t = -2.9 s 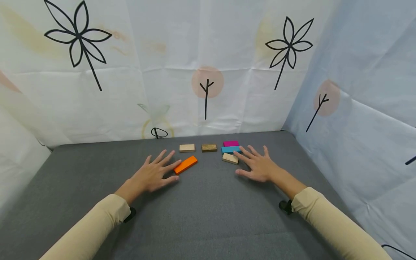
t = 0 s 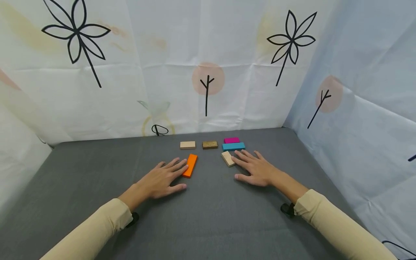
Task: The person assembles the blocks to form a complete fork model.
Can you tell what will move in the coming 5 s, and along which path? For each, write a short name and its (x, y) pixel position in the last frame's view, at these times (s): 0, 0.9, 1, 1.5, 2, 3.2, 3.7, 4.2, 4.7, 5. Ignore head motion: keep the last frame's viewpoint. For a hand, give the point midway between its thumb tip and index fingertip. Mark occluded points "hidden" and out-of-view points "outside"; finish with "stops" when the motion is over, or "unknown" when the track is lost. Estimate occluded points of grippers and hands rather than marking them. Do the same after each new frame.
orange block: (190, 165) (196, 166) (197, 166) (203, 165) (208, 166) (213, 170) stops
light wooden block: hidden (226, 166) (226, 167) (223, 177) (220, 185) (215, 191) stops
left hand: (186, 177) (193, 168) (194, 168) (201, 167) (206, 168) (212, 172) (212, 174) stops

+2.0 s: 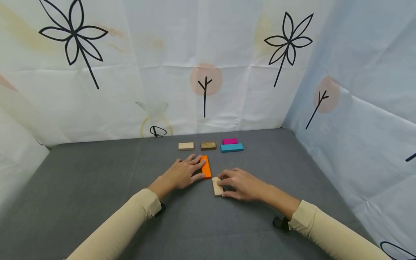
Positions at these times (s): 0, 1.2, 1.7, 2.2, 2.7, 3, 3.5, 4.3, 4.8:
light wooden block: (218, 186) (213, 192) stops
blue block: (232, 147) (232, 147) (232, 147) (232, 147) (232, 147) (232, 147) (231, 148) (220, 152) (213, 154)
left hand: (204, 169) (210, 173) (210, 175) stops
right hand: (218, 191) (213, 199) (214, 198) (214, 199) (215, 197) (222, 176) (235, 153) (224, 158) (217, 162)

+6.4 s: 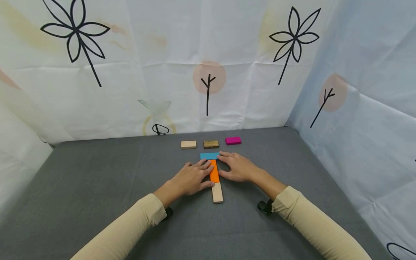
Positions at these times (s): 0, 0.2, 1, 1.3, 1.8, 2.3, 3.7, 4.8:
magenta block: (233, 141) (233, 141) (233, 141) (233, 141) (233, 142) (232, 145) (224, 146) (224, 147)
right hand: (217, 164) (217, 163) (227, 147) (232, 144) (235, 143) (235, 149) (224, 145) (223, 146)

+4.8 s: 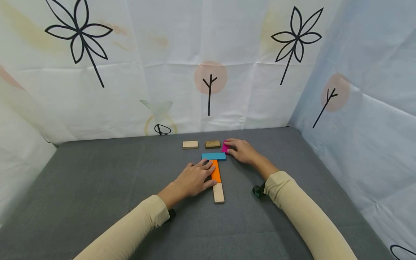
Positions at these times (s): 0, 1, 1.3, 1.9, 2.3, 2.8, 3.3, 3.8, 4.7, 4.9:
right hand: (225, 146) (217, 144) (217, 146) (213, 147) (210, 144) (211, 146) (213, 147) (212, 147) (217, 171) (217, 172)

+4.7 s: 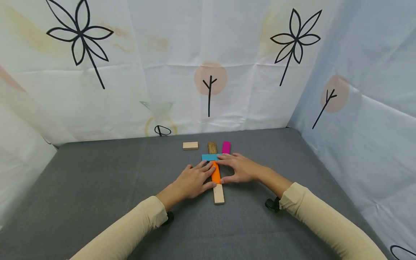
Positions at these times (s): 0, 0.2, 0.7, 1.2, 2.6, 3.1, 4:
light wooden block: (190, 146) (190, 146) (190, 146) (190, 145) (196, 149) (198, 148) (201, 149)
left hand: (216, 176) (216, 176) (205, 161) (187, 151) (195, 158) (197, 159) (202, 159)

